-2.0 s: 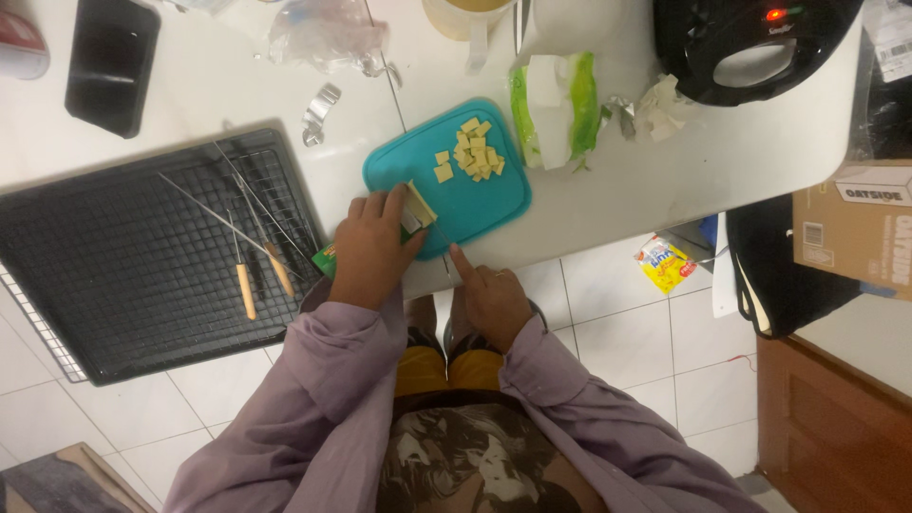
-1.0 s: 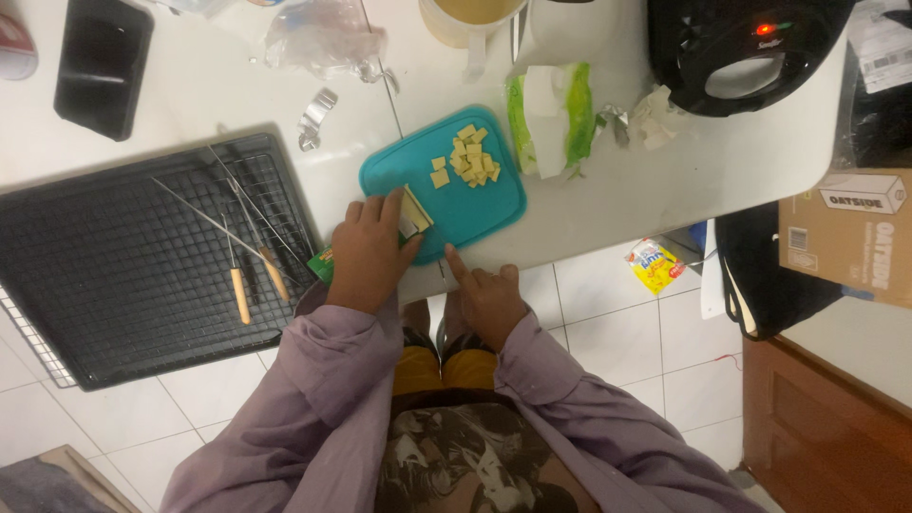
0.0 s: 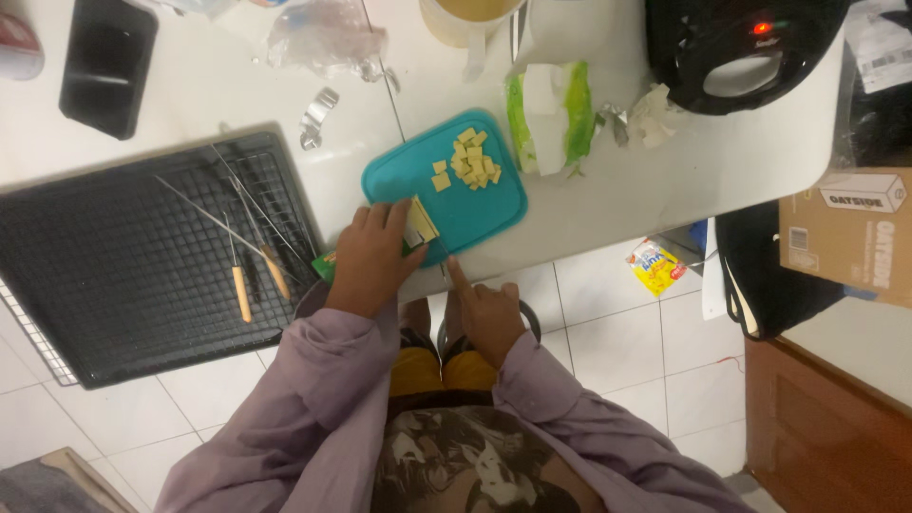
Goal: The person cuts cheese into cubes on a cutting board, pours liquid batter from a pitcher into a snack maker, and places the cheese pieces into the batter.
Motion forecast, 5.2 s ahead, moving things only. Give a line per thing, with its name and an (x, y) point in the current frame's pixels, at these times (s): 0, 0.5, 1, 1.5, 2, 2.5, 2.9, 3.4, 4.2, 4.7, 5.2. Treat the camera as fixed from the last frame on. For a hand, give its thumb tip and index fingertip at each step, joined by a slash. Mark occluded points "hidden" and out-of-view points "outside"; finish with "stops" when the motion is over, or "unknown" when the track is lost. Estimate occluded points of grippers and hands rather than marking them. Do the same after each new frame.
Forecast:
table knife: (445, 252) (447, 249) (478, 263) (480, 277) (481, 281) (488, 275) (550, 251) (496, 244) (501, 245) stops
green box with cheese block: (370, 245) (368, 253) (328, 236) (340, 229) stops
thick cheese slice: hidden (430, 220) (442, 232) (444, 264) (444, 269) (432, 240) (455, 241) (451, 231) (456, 233) stops
left hand: (423, 253)/(409, 201) (422, 254)/(405, 205) (394, 244)/(380, 184) (442, 273)/(455, 253) (442, 282)/(459, 258) (440, 259)/(443, 225) (452, 254)/(466, 225) (442, 279)/(435, 241) (443, 275)/(437, 233) stops
right hand: (469, 301)/(455, 262) (475, 298)/(460, 257) (501, 295)/(490, 266) (498, 293)/(493, 278) (502, 296)/(494, 279) (515, 294)/(509, 276) (567, 279)/(563, 265) (533, 262)/(511, 243) (541, 262)/(517, 244) (538, 261)/(512, 245) (539, 263)/(519, 250)

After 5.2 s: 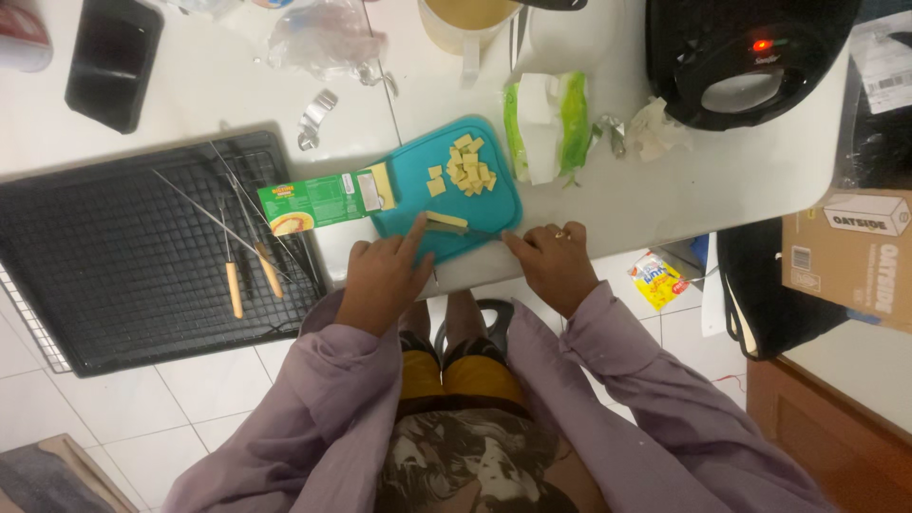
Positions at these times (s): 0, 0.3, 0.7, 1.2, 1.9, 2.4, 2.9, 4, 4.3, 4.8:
table knife: (492, 235) (495, 238) (496, 238) (513, 235) (537, 254) (507, 254) (484, 258) (474, 261) stops
left hand: (429, 257)/(423, 214) (434, 252)/(428, 222) (442, 229)/(437, 191) (447, 234)/(441, 196) (461, 232)/(456, 215) (463, 226)/(449, 202) (448, 228)/(438, 210) (442, 232)/(435, 213) stops
right hand: (527, 252)/(507, 238) (534, 253)/(509, 238) (531, 254)/(510, 238) (541, 256)/(530, 239) (560, 283)/(556, 268) (526, 297)/(525, 273) (502, 310)/(503, 281) (493, 315)/(492, 286) (487, 317)/(488, 283) (487, 308)/(486, 276)

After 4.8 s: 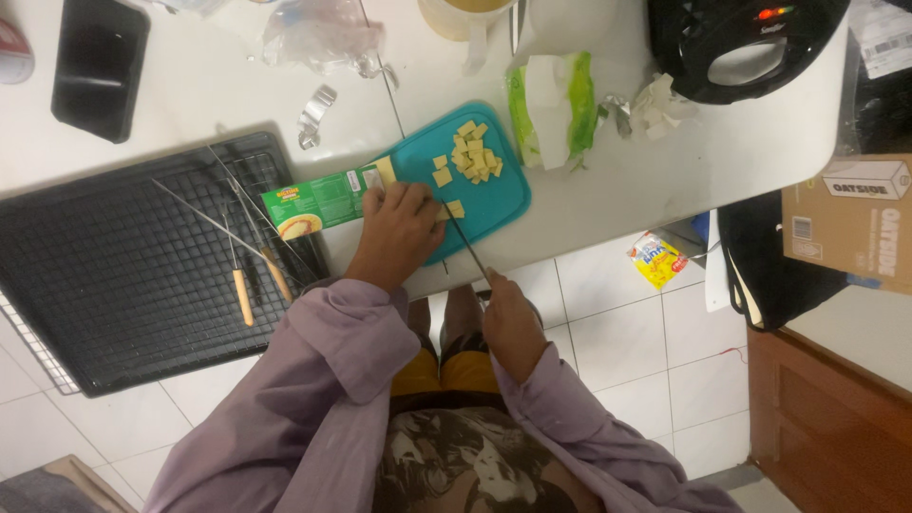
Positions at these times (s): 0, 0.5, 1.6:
table knife: (472, 252) (490, 249) (469, 249)
thick cheese slice: (440, 212) (431, 210) (422, 251)
left hand: (441, 224)/(434, 210) (436, 212)/(429, 191) (391, 265)/(380, 241)
right hand: (494, 302)/(492, 270) (513, 290)/(505, 261) (498, 252)/(497, 238)

